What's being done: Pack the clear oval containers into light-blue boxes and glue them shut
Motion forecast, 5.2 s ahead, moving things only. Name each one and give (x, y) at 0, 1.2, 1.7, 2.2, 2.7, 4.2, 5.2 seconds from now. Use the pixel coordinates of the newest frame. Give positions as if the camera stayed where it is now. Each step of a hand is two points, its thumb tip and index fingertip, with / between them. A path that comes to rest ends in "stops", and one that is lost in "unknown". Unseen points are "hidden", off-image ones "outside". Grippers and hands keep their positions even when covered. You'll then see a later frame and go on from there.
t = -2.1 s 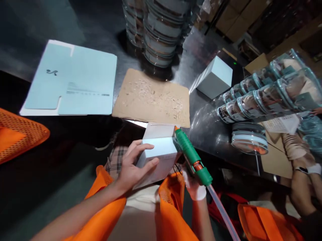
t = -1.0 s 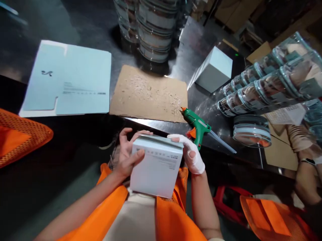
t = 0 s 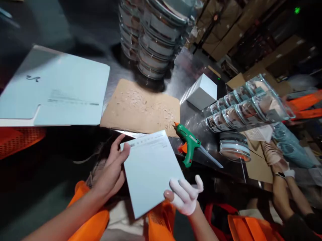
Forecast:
green hot glue gun: (188, 141) (188, 141) (188, 141) (188, 141) (188, 141) (188, 141) (198, 153)
light-blue cardboard box: (151, 173) (210, 87) (206, 87) stops
light-blue cardboard box: (56, 87) (56, 87) (56, 87) (55, 91) hidden (152, 172) (151, 163)
left hand: (127, 142)/(125, 134) (93, 154)/(83, 143) (11, 74)/(2, 80) (42, 75)/outside unknown
right hand: (162, 191)/(161, 193) (193, 87)/(196, 82) (191, 86)/(196, 76) (180, 156)/(181, 146) (166, 163)/(171, 150) (168, 171)/(179, 159) (182, 165)/(178, 169)

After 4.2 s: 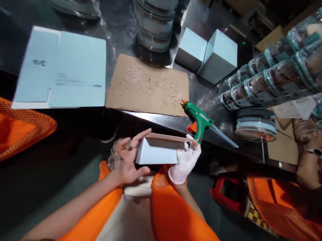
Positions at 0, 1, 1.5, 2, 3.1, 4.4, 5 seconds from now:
green hot glue gun: (199, 119) (210, 131) (174, 151) (208, 138) (199, 118) stops
light-blue cardboard box: (162, 150) (160, 142) (155, 143) (152, 146) (156, 156) (151, 157) (165, 150)
left hand: (151, 165)/(147, 142) (154, 143)/(154, 136) (156, 146)/(156, 140) (148, 143)/(147, 137) (148, 149)/(137, 132) (140, 161)/(144, 142) (158, 160)/(158, 137)
right hand: (177, 150)/(189, 139) (191, 144)/(188, 148) (166, 157)/(168, 156) (193, 142)/(193, 141) (177, 162)/(168, 141) (249, 136)/(259, 126) (254, 129)/(266, 126)

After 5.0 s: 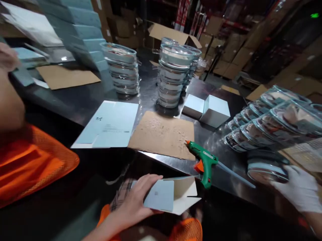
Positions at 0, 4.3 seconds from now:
light-blue cardboard box: (170, 195) (175, 188)
left hand: (162, 210)/(164, 179) (155, 193)/(158, 172)

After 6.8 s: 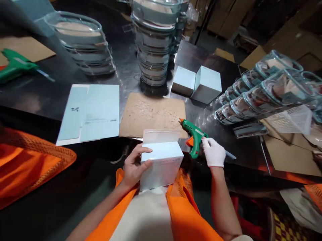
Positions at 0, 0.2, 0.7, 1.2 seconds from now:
light-blue cardboard box: (161, 161) (167, 163) (161, 172) hidden
left hand: (152, 159)/(151, 152) (155, 163)/(154, 156) (152, 158)/(154, 160) unknown

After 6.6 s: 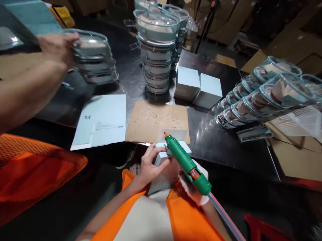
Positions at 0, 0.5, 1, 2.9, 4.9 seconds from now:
light-blue cardboard box: (164, 167) (166, 164) (167, 161) (176, 176) (178, 167)
clear oval container: (254, 134) (254, 134) (254, 134) (254, 134) (171, 165)
left hand: (168, 157)/(166, 151) (161, 160)/(158, 154) (161, 155)/(157, 149) (164, 180)/(168, 159) unknown

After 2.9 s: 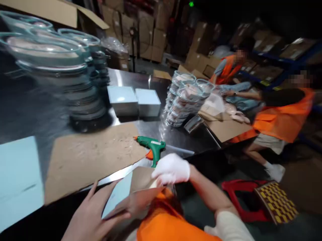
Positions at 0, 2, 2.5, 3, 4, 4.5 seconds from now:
green hot glue gun: (152, 146) (152, 146) (152, 146) (151, 145) (137, 176) hidden
light-blue cardboard box: (132, 194) (131, 184) (128, 185) (111, 190) (119, 191) (116, 192)
clear oval container: (193, 124) (122, 187) hidden hidden hidden hidden
right hand: (156, 160)/(159, 161) (148, 192)/(152, 152) (143, 169)/(149, 158) (149, 156)/(154, 153) (134, 187)/(138, 186) unknown

